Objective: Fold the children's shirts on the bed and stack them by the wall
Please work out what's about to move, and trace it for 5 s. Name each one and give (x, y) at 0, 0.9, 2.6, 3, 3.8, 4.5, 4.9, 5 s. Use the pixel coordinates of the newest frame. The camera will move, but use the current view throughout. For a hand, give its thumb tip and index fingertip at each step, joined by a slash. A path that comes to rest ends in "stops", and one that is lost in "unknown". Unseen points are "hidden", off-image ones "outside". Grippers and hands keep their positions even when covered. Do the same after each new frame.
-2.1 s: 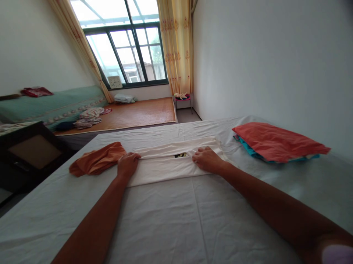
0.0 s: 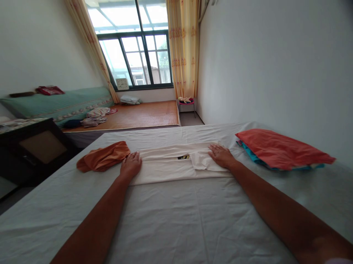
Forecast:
white T-shirt: (180, 163) (180, 163) hidden (191, 162) (197, 161) (194, 161) (186, 163) (182, 164)
left hand: (140, 158)/(140, 153) (153, 160)/(153, 154) unknown

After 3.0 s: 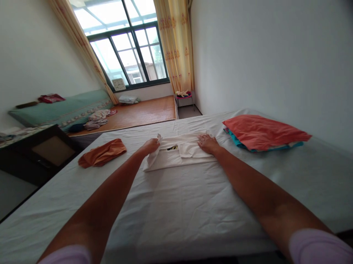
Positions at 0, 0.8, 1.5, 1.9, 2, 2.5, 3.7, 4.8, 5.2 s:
white T-shirt: (179, 153) (184, 151) (179, 151) (167, 152) (161, 153) (172, 150) (151, 150) stops
left hand: (159, 145)/(159, 146) (172, 154)/(173, 148) (154, 149)/(154, 150) unknown

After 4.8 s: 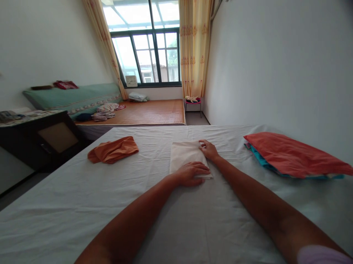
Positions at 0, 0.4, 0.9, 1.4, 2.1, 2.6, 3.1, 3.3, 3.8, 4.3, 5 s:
left hand: (205, 181)/(212, 176) (183, 156)/(182, 149) (181, 155)/(179, 148) unknown
right hand: (201, 147)/(198, 142) (187, 158)/(184, 150) (197, 151)/(196, 144) (190, 157)/(187, 150) (186, 165)/(181, 158) (182, 185)/(171, 174) (181, 168)/(175, 165) (187, 159)/(185, 152) (193, 154)/(193, 147) (193, 155)/(192, 148) (197, 153)/(198, 142)

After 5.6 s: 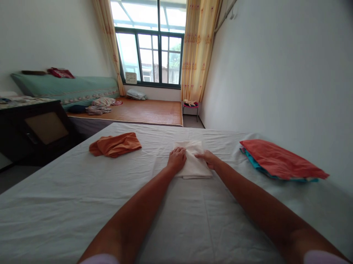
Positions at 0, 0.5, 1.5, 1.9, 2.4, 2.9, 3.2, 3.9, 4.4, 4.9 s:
white T-shirt: (192, 160) (194, 159) (287, 158) stops
orange Mickey Mouse T-shirt: (116, 145) (116, 145) (116, 145) (116, 145) (122, 143) (201, 142) (177, 153) (184, 155) (174, 174) (173, 173)
left hand: (185, 155)/(187, 151) (182, 152)/(185, 147) (182, 156)/(185, 153) (172, 155)/(175, 154) (128, 144)/(125, 149) (185, 125)/(182, 127) (164, 139)/(162, 141) (164, 141)/(164, 141) (151, 142)/(149, 140) (157, 148)/(156, 142)
right hand: (194, 157)/(192, 155) (193, 158)/(192, 149) (265, 152)/(266, 147) (200, 169)/(192, 165) (187, 167)/(181, 163) (214, 143)/(209, 143) (212, 142)/(211, 140) (216, 147)/(214, 146) (202, 153)/(200, 153) (209, 154)/(205, 152)

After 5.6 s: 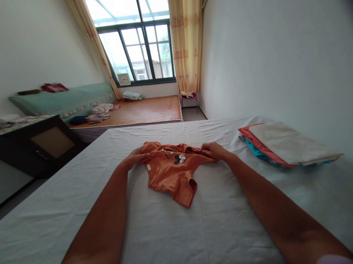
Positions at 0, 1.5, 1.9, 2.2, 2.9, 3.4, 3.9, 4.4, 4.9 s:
orange Mickey Mouse T-shirt: (174, 167) (181, 152) (184, 165) stops
left hand: (152, 156)/(153, 148) (162, 165)/(159, 162) (161, 154)/(161, 154) (160, 156)/(158, 156) (156, 137)/(156, 139) (171, 134)/(174, 131) (156, 138)/(153, 133) (155, 159)/(158, 151) (146, 166)/(149, 163)
right hand: (203, 152)/(202, 152) (216, 148)/(217, 154) (212, 159)/(207, 152) (227, 131)/(225, 129) (203, 151)/(201, 146) (203, 149)/(200, 144) (204, 147)/(203, 141) stops

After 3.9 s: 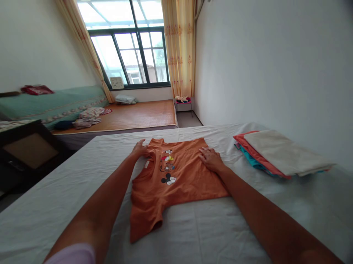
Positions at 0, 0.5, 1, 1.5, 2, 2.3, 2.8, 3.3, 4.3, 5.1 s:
left hand: (150, 147)/(147, 141) (148, 171)/(151, 162) (138, 180)/(141, 176) (139, 177)/(141, 176) (142, 179)/(145, 174) (142, 179)/(145, 174) (141, 179)/(145, 174) (171, 165)/(173, 158) (146, 157)/(146, 151) (146, 157)/(146, 151)
right hand: (200, 156)/(199, 150) (202, 157)/(200, 152) (203, 157)/(200, 152) (202, 157)/(198, 152) (203, 196)/(197, 181) (214, 196)/(209, 182) (180, 163)/(176, 157) (201, 152)/(200, 147) (179, 156)/(176, 151) (157, 163)/(155, 155)

